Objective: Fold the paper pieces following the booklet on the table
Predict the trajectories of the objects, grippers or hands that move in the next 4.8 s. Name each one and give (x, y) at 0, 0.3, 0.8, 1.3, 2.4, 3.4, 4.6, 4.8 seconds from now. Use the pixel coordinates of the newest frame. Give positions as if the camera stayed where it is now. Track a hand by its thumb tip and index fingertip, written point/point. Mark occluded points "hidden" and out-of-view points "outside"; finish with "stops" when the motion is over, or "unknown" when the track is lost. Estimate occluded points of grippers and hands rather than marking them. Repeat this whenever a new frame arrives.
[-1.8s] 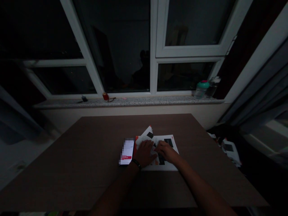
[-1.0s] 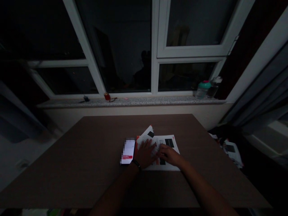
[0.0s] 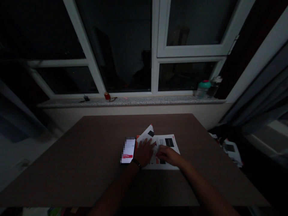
printed paper sheet with orange edge: (149, 139) (149, 139) (150, 139) (150, 140) (150, 139) (153, 145) (156, 146) (156, 146)
small pink utility knife: hidden hidden (159, 146) hidden (159, 153) (164, 150) stops
right hand: (159, 157)/(158, 157) (158, 161)/(158, 162) (159, 149)/(158, 150) (157, 160)/(157, 161) (157, 161)/(158, 161) (163, 153)/(161, 151) (164, 149)/(162, 148) (163, 149)/(161, 149)

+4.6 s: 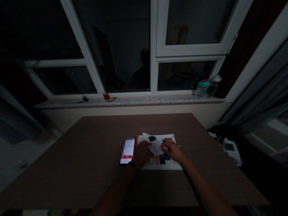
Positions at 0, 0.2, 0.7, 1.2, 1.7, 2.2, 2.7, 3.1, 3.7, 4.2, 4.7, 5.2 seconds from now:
small pink utility knife: (165, 148) (165, 148) (158, 153) (158, 154) (158, 151) (159, 149) (159, 148) (158, 148) (163, 143) (170, 139) (170, 141) (169, 142)
left hand: (150, 152)/(153, 145) (149, 151)/(153, 146) (150, 152)/(153, 148) (152, 155)/(153, 147) (150, 153)/(154, 148) (152, 155)/(153, 154) (153, 155)/(153, 156) (153, 155)/(152, 155) (155, 156)/(155, 155) (150, 150)/(150, 150) (149, 154)/(153, 147) (152, 154)/(155, 147)
right hand: (163, 149)/(161, 148) (163, 149)/(161, 149) (157, 158)/(156, 153) (156, 159)/(154, 153) (156, 157)/(155, 150) (157, 153)/(157, 147) (157, 151)/(157, 146) (157, 151)/(156, 145) (161, 143)/(161, 141) (168, 138)/(168, 138) (169, 140)/(168, 140) (168, 141)/(167, 142)

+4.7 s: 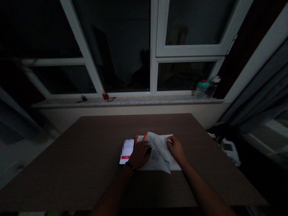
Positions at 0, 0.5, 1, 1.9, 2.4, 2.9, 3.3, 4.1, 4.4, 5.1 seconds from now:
printed paper sheet with orange edge: (158, 151) (154, 149) (154, 150) (156, 155) (156, 154) (156, 153) (160, 157) (156, 152) (157, 154) (155, 149)
small pink utility knife: (170, 141) (169, 142) (169, 141) (168, 141) (168, 143) (166, 141) (162, 142) (169, 140) stops
left hand: (149, 154)/(152, 147) (152, 155)/(154, 148) (154, 159)/(155, 149) (155, 160)/(157, 152) (154, 159)/(156, 151) (155, 160)/(157, 149) (154, 158)/(159, 151) (153, 156)/(154, 146) (155, 160)/(156, 148) (152, 155)/(157, 149)
right hand: (168, 141)/(167, 140) (167, 141)/(167, 142) (166, 142)/(165, 141) (168, 144)/(165, 139) (168, 145)/(166, 140) (165, 144)/(163, 138) (162, 144)/(160, 140) (167, 140)/(167, 138) (169, 144)/(166, 140) (165, 141)/(165, 140)

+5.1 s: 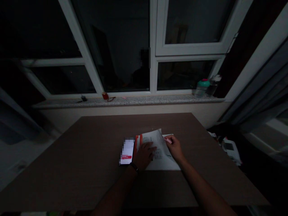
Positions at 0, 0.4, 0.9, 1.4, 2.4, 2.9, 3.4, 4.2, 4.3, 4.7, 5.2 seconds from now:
small pink utility knife: (169, 141) (170, 141) (168, 141) (165, 143) (161, 146) (161, 148) (165, 144) stops
left hand: (153, 155)/(157, 148) (155, 157)/(156, 149) (157, 157)/(155, 148) (163, 160)/(159, 150) (151, 149)/(150, 142) (152, 152)/(153, 142) (152, 153)/(153, 145) (151, 152)/(152, 145) (150, 153)/(152, 145) (151, 154)/(153, 145) (152, 154)/(154, 146)
right hand: (165, 140)/(166, 139) (167, 140)/(167, 140) (165, 142)/(166, 140) (164, 144)/(162, 141) (161, 148)/(157, 146) (161, 150)/(156, 147) (163, 146)/(160, 144) (164, 147)/(162, 145) stops

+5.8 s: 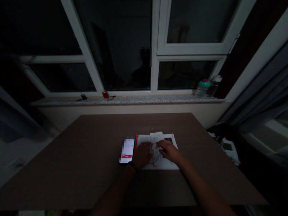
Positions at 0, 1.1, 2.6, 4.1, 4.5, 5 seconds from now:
small pink utility knife: (160, 148) (159, 149) (167, 145) (169, 145) (170, 143) (165, 144)
left hand: (151, 154)/(154, 144) (155, 157)/(154, 145) (156, 162)/(156, 146) (156, 162)/(156, 147) (156, 163)/(157, 147) (151, 155)/(153, 147)
right hand: (161, 151)/(156, 148) (160, 152)/(156, 148) (165, 146)/(164, 147) (168, 150)/(166, 143) (171, 145)/(169, 143) (163, 145)/(164, 144)

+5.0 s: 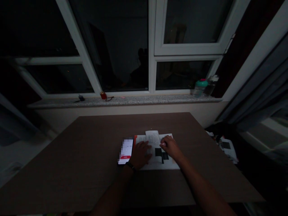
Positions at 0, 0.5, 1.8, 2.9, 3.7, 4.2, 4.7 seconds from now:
small pink utility knife: (163, 144) (163, 147) (160, 140) (161, 148) stops
left hand: (150, 155)/(152, 147) (151, 156)/(151, 147) (151, 154)/(154, 147) (157, 163)/(154, 147) (156, 160)/(152, 144) (155, 159)/(152, 145) (147, 153)/(151, 145)
right hand: (161, 145)/(163, 144) (162, 150)/(162, 146) (160, 142)/(161, 141) (161, 152)/(162, 150) (161, 152)/(161, 151) (160, 150)/(161, 150) (161, 153)/(163, 153)

